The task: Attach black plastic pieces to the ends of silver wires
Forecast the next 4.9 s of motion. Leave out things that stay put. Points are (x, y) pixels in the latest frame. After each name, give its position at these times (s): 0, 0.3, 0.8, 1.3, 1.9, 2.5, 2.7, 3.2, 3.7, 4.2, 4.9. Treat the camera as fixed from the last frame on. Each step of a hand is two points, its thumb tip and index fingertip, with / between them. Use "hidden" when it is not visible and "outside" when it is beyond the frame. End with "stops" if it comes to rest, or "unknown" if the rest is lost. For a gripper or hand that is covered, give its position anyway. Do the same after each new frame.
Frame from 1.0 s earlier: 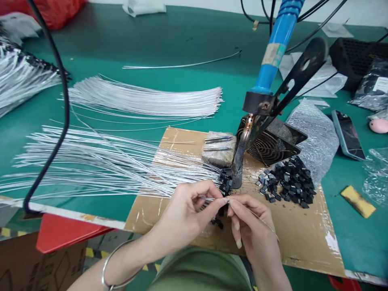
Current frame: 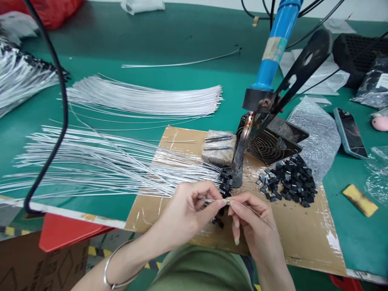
thin solder wire: (259, 217) (261, 219) (262, 224) (265, 227) (263, 225) (264, 223) (264, 216) (264, 218) (264, 215) (295, 236) (286, 229)
small black plastic piece: hidden hidden hidden hidden hidden hidden hidden hidden hidden (270, 195) (250, 195)
left hand: (227, 202)/(220, 212) (228, 197)/(222, 207) (226, 196)/(224, 207) (228, 195)/(224, 202) (225, 194)/(224, 205) (224, 194)/(226, 207) (224, 197)/(226, 208) (223, 194)/(224, 205) (224, 192)/(224, 200) (224, 191)/(224, 197) (221, 189)/(223, 196)
right hand: (233, 200)/(228, 206) (233, 198)/(227, 203) (235, 196)/(228, 202) (240, 196)/(231, 192) (234, 198)/(229, 198) (234, 200)/(230, 201) (235, 198)/(231, 204) (234, 197)/(230, 200) (269, 198)/(240, 196) (273, 199)/(272, 199) (251, 192)/(250, 192)

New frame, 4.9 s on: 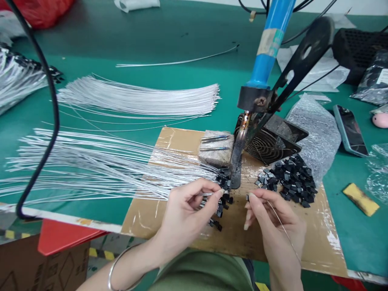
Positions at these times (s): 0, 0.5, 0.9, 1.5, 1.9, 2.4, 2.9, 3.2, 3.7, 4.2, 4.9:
thin solder wire: (285, 232) (273, 225) (271, 224) (262, 212) (263, 221) stops
silver-white wire: (137, 162) (139, 161) (142, 160) (142, 159) (142, 158) stops
small black plastic piece: (248, 197) (236, 196) (231, 196) (230, 188) (229, 185) (230, 181) stops
left hand: (218, 191)/(221, 198) (221, 193)/(221, 199) (226, 194)/(226, 203) (226, 190)/(224, 197) (226, 185)/(224, 194) (224, 178)/(223, 185) stops
right hand: (249, 193)/(248, 193) (238, 191)/(237, 194) (234, 191)/(232, 196) (262, 197)/(246, 181) (255, 197)/(252, 215) (241, 195)/(246, 206) (243, 189)/(247, 203) stops

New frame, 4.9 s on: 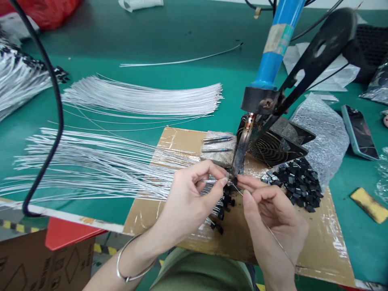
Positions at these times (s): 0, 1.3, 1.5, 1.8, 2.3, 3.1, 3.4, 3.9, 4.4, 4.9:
thin solder wire: (267, 227) (266, 230) (266, 230) (263, 231) (260, 232) stops
right hand: (243, 193)/(247, 206) (242, 194)/(244, 206) (242, 194)/(244, 206) (242, 196)/(243, 206) (241, 196)/(241, 204) (240, 195)/(239, 203) (239, 194)/(240, 201) (239, 193)/(240, 202) (239, 193)/(239, 202) (240, 195)/(240, 205)

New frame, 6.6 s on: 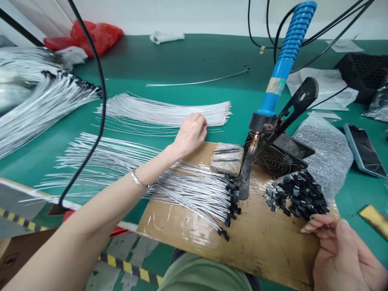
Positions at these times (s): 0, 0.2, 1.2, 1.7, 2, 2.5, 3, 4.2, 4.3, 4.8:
thin solder wire: (346, 247) (345, 248) (270, 251) (259, 249) (280, 240) (268, 243) (269, 241) (268, 238) (267, 234) (268, 232)
silver-white wire: (149, 134) (149, 136) (147, 177) (153, 185) (157, 182) (158, 177) stops
left hand: (204, 127)/(207, 129) (199, 125)/(199, 128) (221, 207)/(216, 220) (227, 217)/(228, 225) (232, 211)/(225, 221) (234, 208)/(227, 217) (231, 205)/(230, 216) (232, 206)/(227, 216) stops
right hand: (335, 217)/(322, 220) (333, 218)/(322, 222) (240, 213)/(234, 225) (238, 220)/(234, 232) (267, 212)/(253, 223) (243, 215)/(233, 212) (244, 212)/(235, 209) (240, 210)/(232, 210) (240, 211)/(233, 212) (239, 211)/(232, 214)

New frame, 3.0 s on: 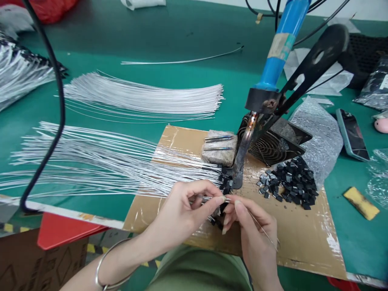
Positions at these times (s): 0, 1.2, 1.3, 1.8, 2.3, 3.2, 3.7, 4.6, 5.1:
thin solder wire: (263, 230) (262, 227) (262, 223) (262, 221) (263, 226) (264, 227) (263, 225) (263, 225) (266, 219)

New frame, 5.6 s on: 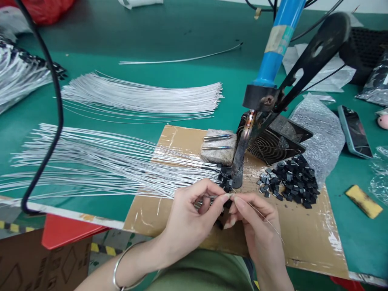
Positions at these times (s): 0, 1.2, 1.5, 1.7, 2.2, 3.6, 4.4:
thin solder wire: (266, 220) (297, 238) (297, 241) (303, 241) (300, 237) (272, 228) (273, 235)
small black plastic piece: hidden (266, 189) (267, 193) (267, 193) (256, 194) (231, 195) (232, 186)
left hand: (227, 194)/(224, 203) (225, 191)/(224, 198) (225, 191)/(226, 198) (225, 192)/(225, 197) (226, 189)/(223, 194) (231, 194)/(226, 204) (230, 191)/(227, 199)
right hand: (236, 198)/(230, 202) (262, 196)/(263, 193) (267, 194)/(269, 195) (266, 194)/(268, 199) (257, 195)/(256, 192) (236, 194)/(231, 193) (255, 192)/(236, 185)

